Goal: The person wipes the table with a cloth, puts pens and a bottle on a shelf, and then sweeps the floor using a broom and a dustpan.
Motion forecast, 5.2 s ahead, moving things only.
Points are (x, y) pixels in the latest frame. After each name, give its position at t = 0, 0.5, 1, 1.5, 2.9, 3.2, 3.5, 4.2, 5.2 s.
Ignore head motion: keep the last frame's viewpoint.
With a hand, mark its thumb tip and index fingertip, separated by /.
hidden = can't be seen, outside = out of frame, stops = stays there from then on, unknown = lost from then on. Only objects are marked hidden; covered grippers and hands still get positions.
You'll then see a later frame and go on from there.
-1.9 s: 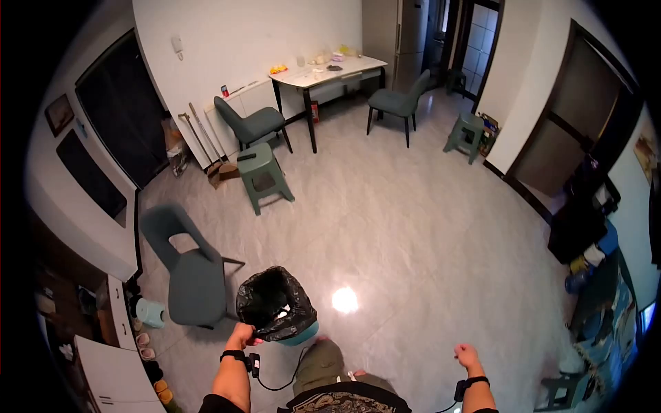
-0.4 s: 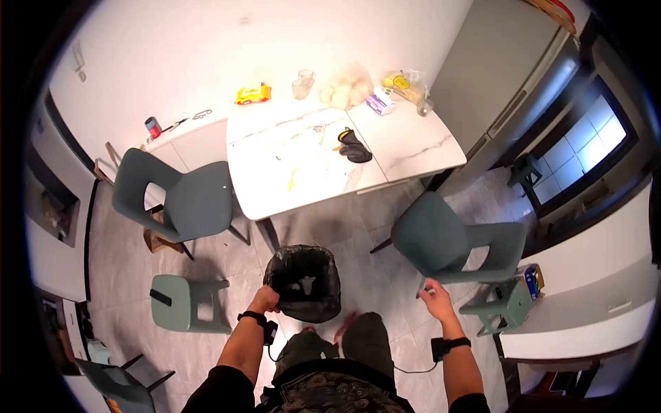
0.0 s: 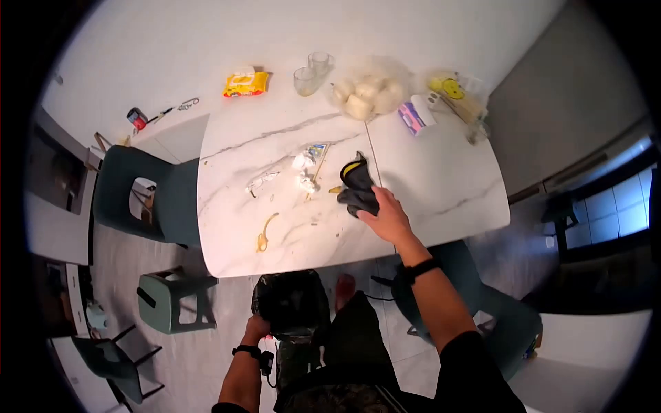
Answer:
trash bin with black liner: (291, 304) (312, 303) (306, 303) (306, 306) (313, 298) (305, 300) (294, 302) (288, 310) (288, 302)
dark gray and yellow cloth: (357, 186) (331, 203) (312, 262) (363, 197) (345, 245) (373, 198) (284, 255) (374, 135) (273, 240)
crumpled white tissue: (307, 183) (307, 183) (307, 183) (307, 183) (307, 183) (307, 183) (307, 183) (307, 183) (283, 273)
wooden skewer: (319, 167) (319, 167) (319, 167) (319, 167) (319, 167) (319, 167) (319, 167) (319, 167) (309, 297)
small yellow-brown food scrap: (336, 190) (313, 224) (290, 261) (291, 263) (291, 263) (291, 263) (282, 277) hidden hidden
left hand: (268, 323)/(268, 326) (288, 321)/(285, 324) (288, 318)/(286, 317) (282, 320)/(281, 324) (283, 307)/(284, 311) (277, 316)/(277, 322) (268, 321)/(268, 327) (264, 328)/(262, 332) (276, 329)/(277, 332)
right hand: (363, 212)/(376, 186) (349, 209)/(335, 201) (336, 267)/(320, 256) (370, 215)/(366, 201) (361, 248)/(354, 231) (379, 216)/(373, 202) (301, 270)/(289, 264) (378, 144)/(374, 132) (283, 257)/(273, 247)

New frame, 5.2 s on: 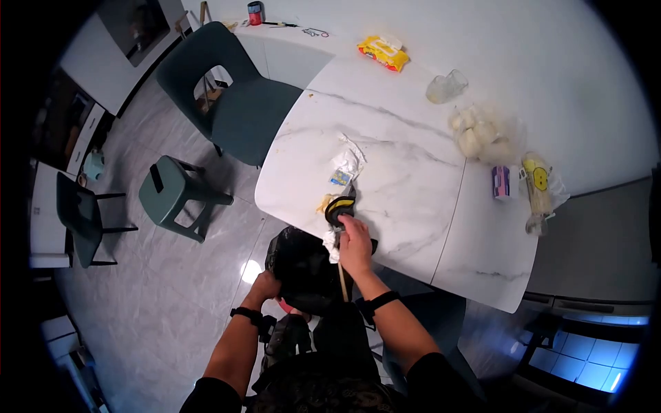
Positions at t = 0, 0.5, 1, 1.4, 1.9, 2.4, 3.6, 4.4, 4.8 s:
trash bin with black liner: (305, 269) (307, 269) (296, 277) (293, 279) (296, 271) (297, 267) (299, 265) (294, 269) (293, 267)
dark gray and yellow cloth: (342, 211) (384, 219) (446, 147) (376, 115) (300, 218) (326, 235) (351, 214) (313, 202) (370, 168)
crumpled tissue and blue wrapper: (344, 169) (344, 169) (344, 169) (344, 169) (307, 251) hidden hidden hidden hidden
long yellow peel strip: (325, 202) (321, 211) (321, 211) (321, 211) (281, 243) hidden hidden hidden hidden
left hand: (278, 288)/(276, 290) (276, 284)/(275, 287) (265, 294)/(261, 295) (264, 295)/(259, 299) (271, 286)/(268, 288) (265, 291)/(262, 287) (269, 286)/(265, 290) (265, 288)/(263, 294) (262, 288)/(262, 296)
right hand: (345, 233)/(342, 218) (400, 221)/(403, 206) (452, 141)/(455, 132) (382, 124)/(376, 114) (310, 228)/(300, 219) (328, 232)/(328, 220) (338, 245)/(352, 210) (315, 221)/(316, 212) (365, 185)/(366, 175)

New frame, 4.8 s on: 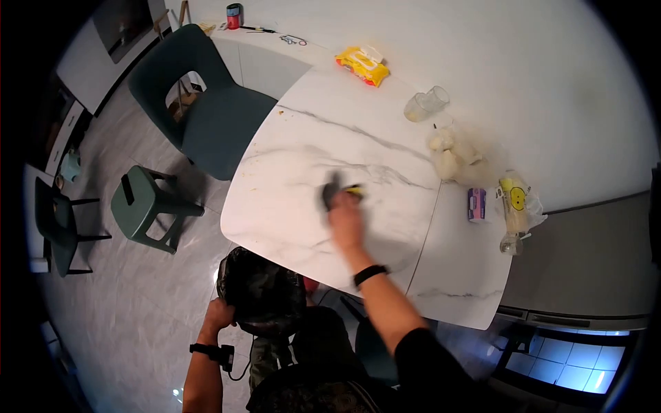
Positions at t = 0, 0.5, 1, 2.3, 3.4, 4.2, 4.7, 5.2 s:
trash bin with black liner: (261, 291) (262, 294) (262, 295) (253, 291) (211, 279) (204, 274) (214, 275) (215, 281)
dark gray and yellow cloth: (339, 193) (354, 195) (404, 257) (413, 273) (217, 231) (354, 100) (219, 220) (296, 197)
left hand: (232, 312)/(232, 319) (232, 310)/(227, 317) (228, 301)/(228, 311) (221, 301)/(219, 303) (187, 292)/(186, 296) (175, 288)/(173, 297) (186, 291)/(183, 299) (194, 306)/(188, 301)
right hand: (334, 212)/(335, 201) (348, 209)/(350, 205) (407, 270)/(410, 261) (400, 288)/(410, 277) (219, 250)/(211, 243) (351, 112)/(353, 98) (231, 236)/(220, 229) (301, 209)/(312, 189)

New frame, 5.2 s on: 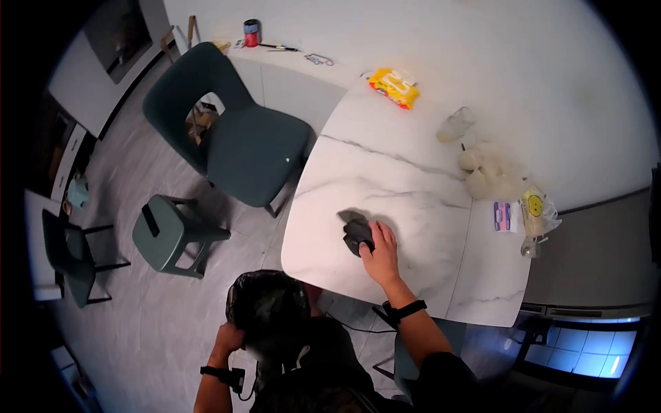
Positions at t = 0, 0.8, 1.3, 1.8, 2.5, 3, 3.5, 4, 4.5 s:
trash bin with black liner: (268, 313) (273, 312) (265, 308) (263, 311) (267, 306) (269, 310) (266, 314) (267, 324) (257, 326)
dark gray and yellow cloth: (357, 232) (302, 176) (356, 89) (290, 239) (318, 201) (356, 226) (458, 263) (383, 239) (386, 244)
left hand: (250, 340)/(242, 335) (249, 340)/(245, 345) (247, 344)/(244, 347) (242, 338)/(239, 340) (235, 327)/(232, 333) (232, 328)/(232, 336) (233, 335)/(233, 345) (228, 335)/(228, 340) (225, 337)/(223, 344)
right hand: (364, 243)/(372, 224) (314, 181)/(311, 177) (358, 100)/(361, 94) (305, 241)/(300, 238) (331, 216)/(328, 210) (362, 243)/(362, 239) (450, 269)/(457, 265) (389, 256)/(390, 251) (388, 263)/(393, 251)

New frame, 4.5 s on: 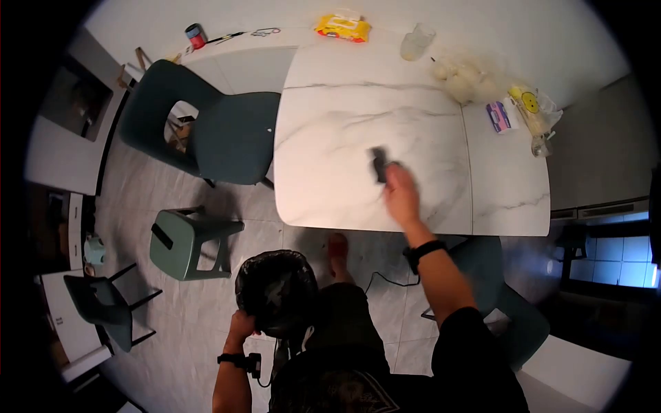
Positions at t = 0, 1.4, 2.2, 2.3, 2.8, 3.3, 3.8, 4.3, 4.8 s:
trash bin with black liner: (277, 292) (267, 320) (217, 308) hidden hidden hidden hidden hidden hidden
dark gray and yellow cloth: (380, 165) (381, 178) (353, 186) (352, 185) (356, 179) (314, 103) stops
left hand: (253, 317)/(253, 326) (275, 337)/(282, 335) (161, 272)/(165, 272) (143, 237)/(146, 238) (167, 88)/(172, 89) (209, 47)/(211, 40) (222, 41)/(226, 34) (225, 38)/(228, 36) (229, 40)/(230, 38)
right hand: (389, 185)/(389, 170) (382, 196)/(389, 182) (363, 207)/(360, 186) (359, 207)/(359, 185) (348, 195)/(362, 185) (308, 115)/(320, 103) (302, 115)/(315, 105) stops

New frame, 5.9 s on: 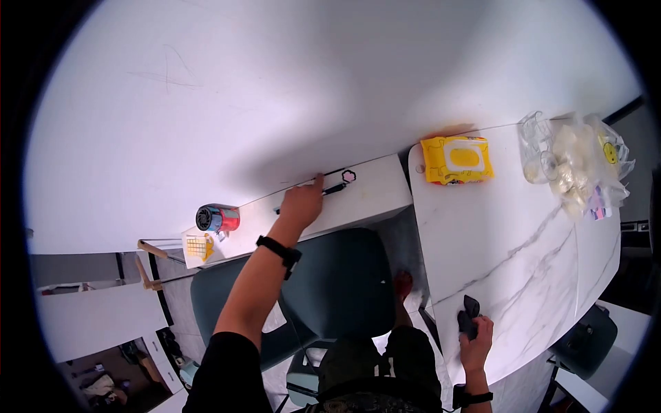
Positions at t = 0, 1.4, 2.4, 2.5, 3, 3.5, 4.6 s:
dark gray and yellow cloth: (469, 317) (472, 308) (473, 302) (465, 294) (356, 178) (316, 210) (356, 265)
bunch of pens: (326, 192) (322, 218) (313, 210) (304, 216) (252, 312) (264, 318) (316, 205)
blue and white cartoon ornament: (324, 189) (324, 189) (324, 189) (276, 201) stops
pink flower ornament: (348, 177) (348, 177) (304, 192) stops
left hand: (317, 198)/(318, 180) (312, 226)/(310, 216) (302, 221)/(297, 194) (294, 229)/(289, 204) (261, 319)/(264, 313) (271, 330)/(274, 323) (308, 220)/(299, 202)
right hand: (465, 337)/(475, 322) (470, 327)/(479, 311) (473, 320)/(481, 305) (466, 312)/(472, 296) (359, 199)/(359, 179) (332, 222)/(329, 206) (364, 280)/(360, 258)

